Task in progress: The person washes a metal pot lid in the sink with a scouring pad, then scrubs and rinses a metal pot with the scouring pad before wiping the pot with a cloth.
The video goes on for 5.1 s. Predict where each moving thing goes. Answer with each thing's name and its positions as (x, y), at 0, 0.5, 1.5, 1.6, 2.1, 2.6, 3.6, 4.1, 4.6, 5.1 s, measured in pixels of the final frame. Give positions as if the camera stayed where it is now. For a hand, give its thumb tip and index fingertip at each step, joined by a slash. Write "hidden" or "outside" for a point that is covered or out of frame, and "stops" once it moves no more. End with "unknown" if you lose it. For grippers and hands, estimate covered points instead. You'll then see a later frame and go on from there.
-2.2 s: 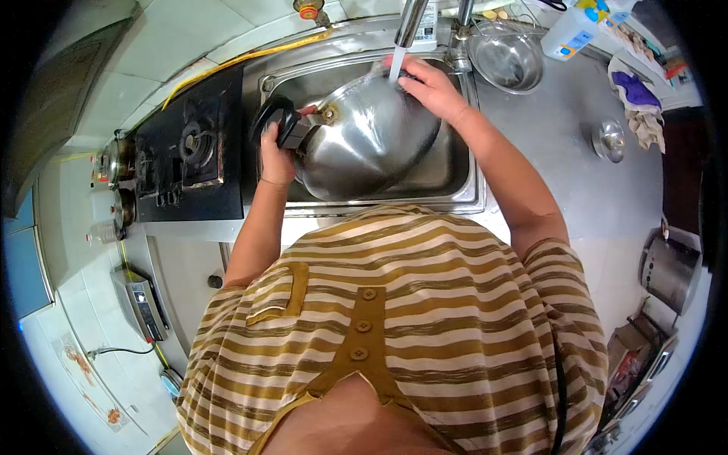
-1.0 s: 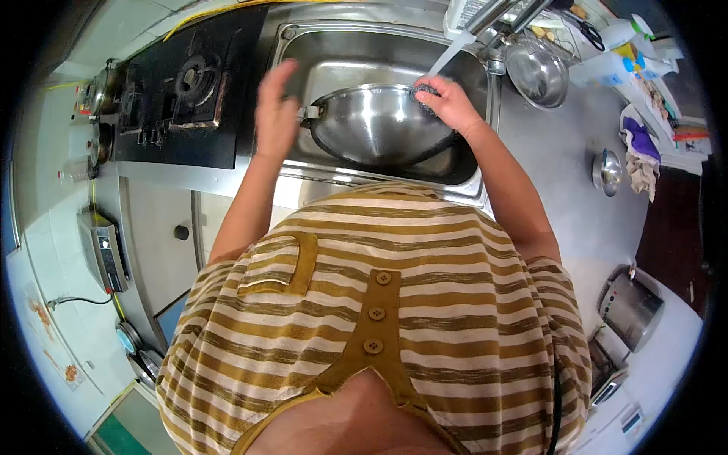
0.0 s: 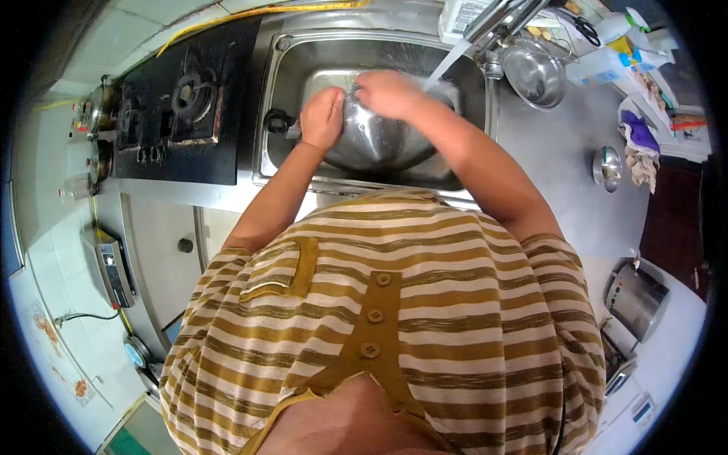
steel wok with black handles: (375, 134) (370, 128) (387, 120) (390, 119) (388, 124) (389, 126) (386, 124) (389, 130) (392, 139) (397, 157)
steel wool scouring pad: (357, 90) (432, 106) (433, 102) (443, 105) (435, 95) (404, 80) (404, 105) (456, 130) (455, 120) (439, 131)
left hand: (340, 96)/(339, 94) (309, 101)/(310, 105) (372, 75)/(361, 82) (370, 76)/(359, 84) (358, 83)/(352, 88) (381, 75)/(369, 81) (395, 67)/(381, 72) (394, 82)/(379, 85) (391, 104)/(373, 108) (403, 147)/(377, 138)
right hand: (364, 93)/(366, 89) (434, 106)/(428, 101) (433, 105)/(437, 91) (445, 103)/(447, 93) (436, 87)/(431, 80) (404, 81)/(407, 73) (409, 112)/(408, 92) (472, 124)/(465, 113) (470, 99)/(464, 93) (436, 103)/(445, 77)

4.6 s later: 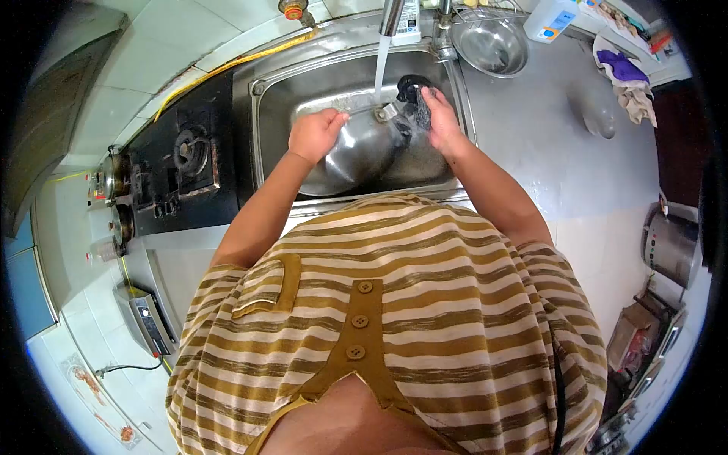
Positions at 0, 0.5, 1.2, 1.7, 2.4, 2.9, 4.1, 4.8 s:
steel wok with black handles: (362, 148) (354, 161) (365, 163) (341, 130) (318, 129) (336, 124) (347, 141) (337, 144)
steel wool scouring pad: (420, 114) (381, 125) (321, 132) (380, 88) (389, 121) (369, 108) (314, 105) (363, 92)
left hand: (348, 117)/(336, 125) (359, 150)/(338, 150) (367, 125)/(354, 115) (317, 116)/(314, 119) (281, 125)/(284, 128) (298, 116)/(303, 120) (307, 163)/(301, 152) (286, 175)/(285, 170)
right hand: (426, 89)/(421, 86) (369, 102)/(372, 76) (327, 140)/(314, 120) (383, 73)/(390, 60) (386, 111)/(391, 99) (368, 125)/(360, 103) (331, 105)/(315, 91) (358, 97)/(355, 85)

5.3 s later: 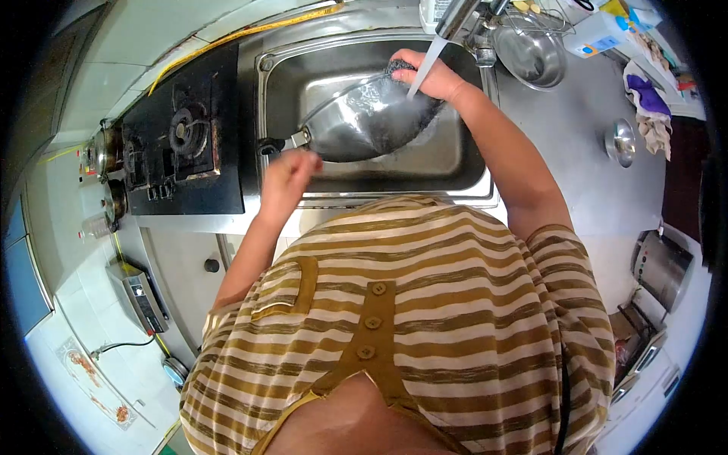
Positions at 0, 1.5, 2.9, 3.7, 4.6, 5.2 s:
steel wool scouring pad: (399, 72) (386, 71) (423, 113) (377, 119) (415, 113) (448, 111)
left hand: (318, 163)/(318, 158) (349, 69)/(337, 81) (313, 83)/(319, 93) (309, 79)/(315, 89) (312, 79)/(318, 90) (322, 111)/(320, 126)
right hand: (395, 76)/(393, 63) (393, 88)/(390, 68) (420, 107)/(425, 97) (390, 147)/(380, 124) (409, 125)/(416, 107) (456, 85)/(443, 87)

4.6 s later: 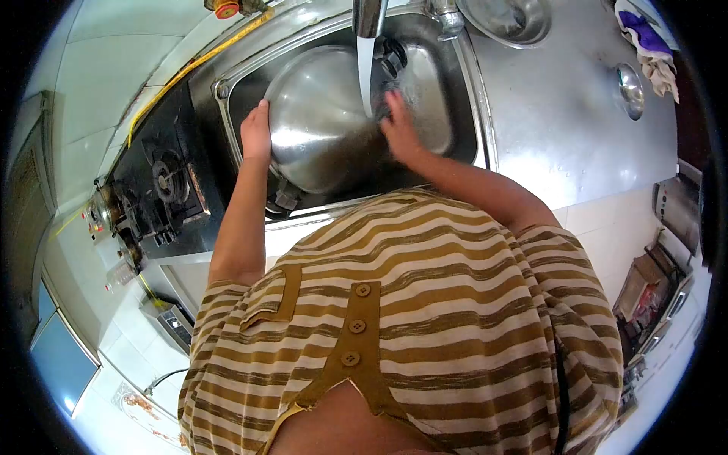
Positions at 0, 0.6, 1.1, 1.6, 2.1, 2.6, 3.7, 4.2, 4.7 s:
steel wok with black handles: (330, 119) (346, 127) (362, 131) (375, 139) (375, 139) (373, 138) (365, 134) (369, 139) (368, 147)
steel wool scouring pad: (387, 102) (424, 92) (419, 81) (383, 71) (381, 75) (413, 97) (427, 94) (410, 114) (410, 130)
left hand: (264, 101)/(275, 108) (282, 135)/(286, 148) (353, 125)/(342, 135) (358, 126)/(347, 136) (362, 128)/(350, 138) (362, 131)/(350, 141) (339, 120)/(334, 131) (349, 132)/(339, 145) (353, 152)/(338, 161)
right hand: (383, 117)/(387, 95) (425, 61)/(412, 65) (406, 87)/(418, 73) (387, 96)/(382, 75) (388, 88)/(384, 76) (421, 106)/(416, 90) (426, 97)/(420, 86) (406, 99)/(400, 89) (409, 107)/(404, 100)

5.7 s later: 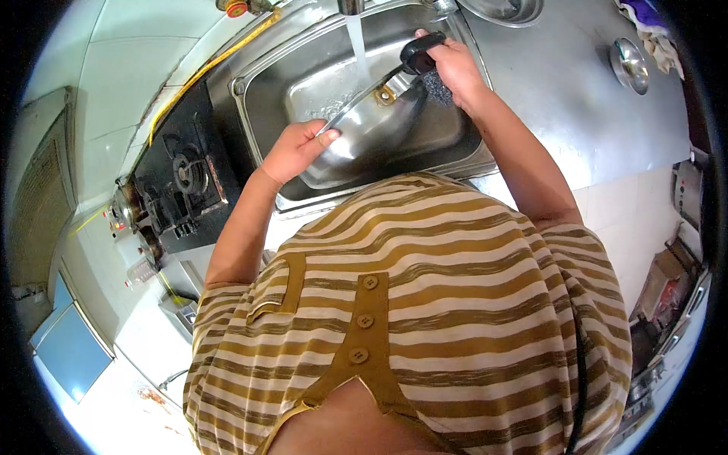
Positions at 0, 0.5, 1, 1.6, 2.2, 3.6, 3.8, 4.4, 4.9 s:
steel wok with black handles: (370, 130) (383, 139) (344, 151) (320, 168) (336, 159) (348, 150) (340, 143) (340, 137) (345, 125)
steel wool scouring pad: (437, 86) (432, 101) (379, 82) (307, 110) (378, 144) (352, 66) (390, 72) (405, 69) (411, 60)
left hand: (336, 136)/(329, 146) (359, 132)/(353, 133) (304, 112)/(316, 118) (250, 102)/(307, 99) (336, 132)/(328, 139) (333, 139)/(314, 119) (324, 128)/(304, 104) (325, 124)/(302, 93) (312, 128)/(289, 103)
right hand: (420, 37)/(413, 45) (395, 52)/(401, 58) (385, 93)/(376, 74) (319, 132)/(309, 122) (399, 149)/(383, 145) (330, 110)/(323, 31) (367, 86)/(377, 44) (398, 70)/(390, 51) (400, 70)/(393, 45)

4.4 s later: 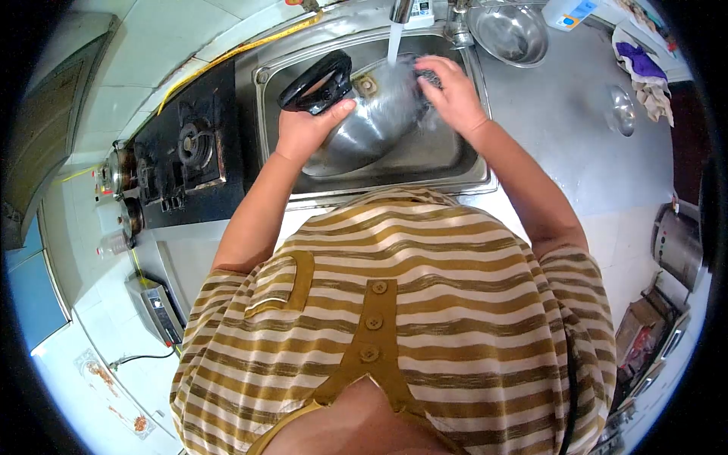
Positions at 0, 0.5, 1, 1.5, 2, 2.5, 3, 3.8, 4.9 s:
steel wok with black handles: (364, 119) (367, 114) (355, 120) (340, 114) (338, 115) (321, 118) (309, 137) (338, 134) (404, 113)
steel wool scouring pad: (425, 80) (428, 77) (402, 72) (358, 91) (398, 132) (446, 92) (442, 80) (512, 34) (512, 34)
left hand: (356, 103)/(339, 77) (340, 109)/(322, 86) (286, 113)/(280, 100) (279, 74)/(290, 88) (248, 87)/(272, 87) (249, 147)/(259, 141) (233, 188)/(242, 178) (258, 168)/(275, 161) (378, 134)/(341, 120)
right hand: (420, 79)/(417, 62) (420, 81)/(418, 60) (397, 62)/(395, 49) (356, 102)/(350, 70) (397, 112)/(397, 107) (446, 74)/(445, 75) (456, 61)/(443, 63) (534, 121)/(542, 107) (639, 71)/(647, 69)

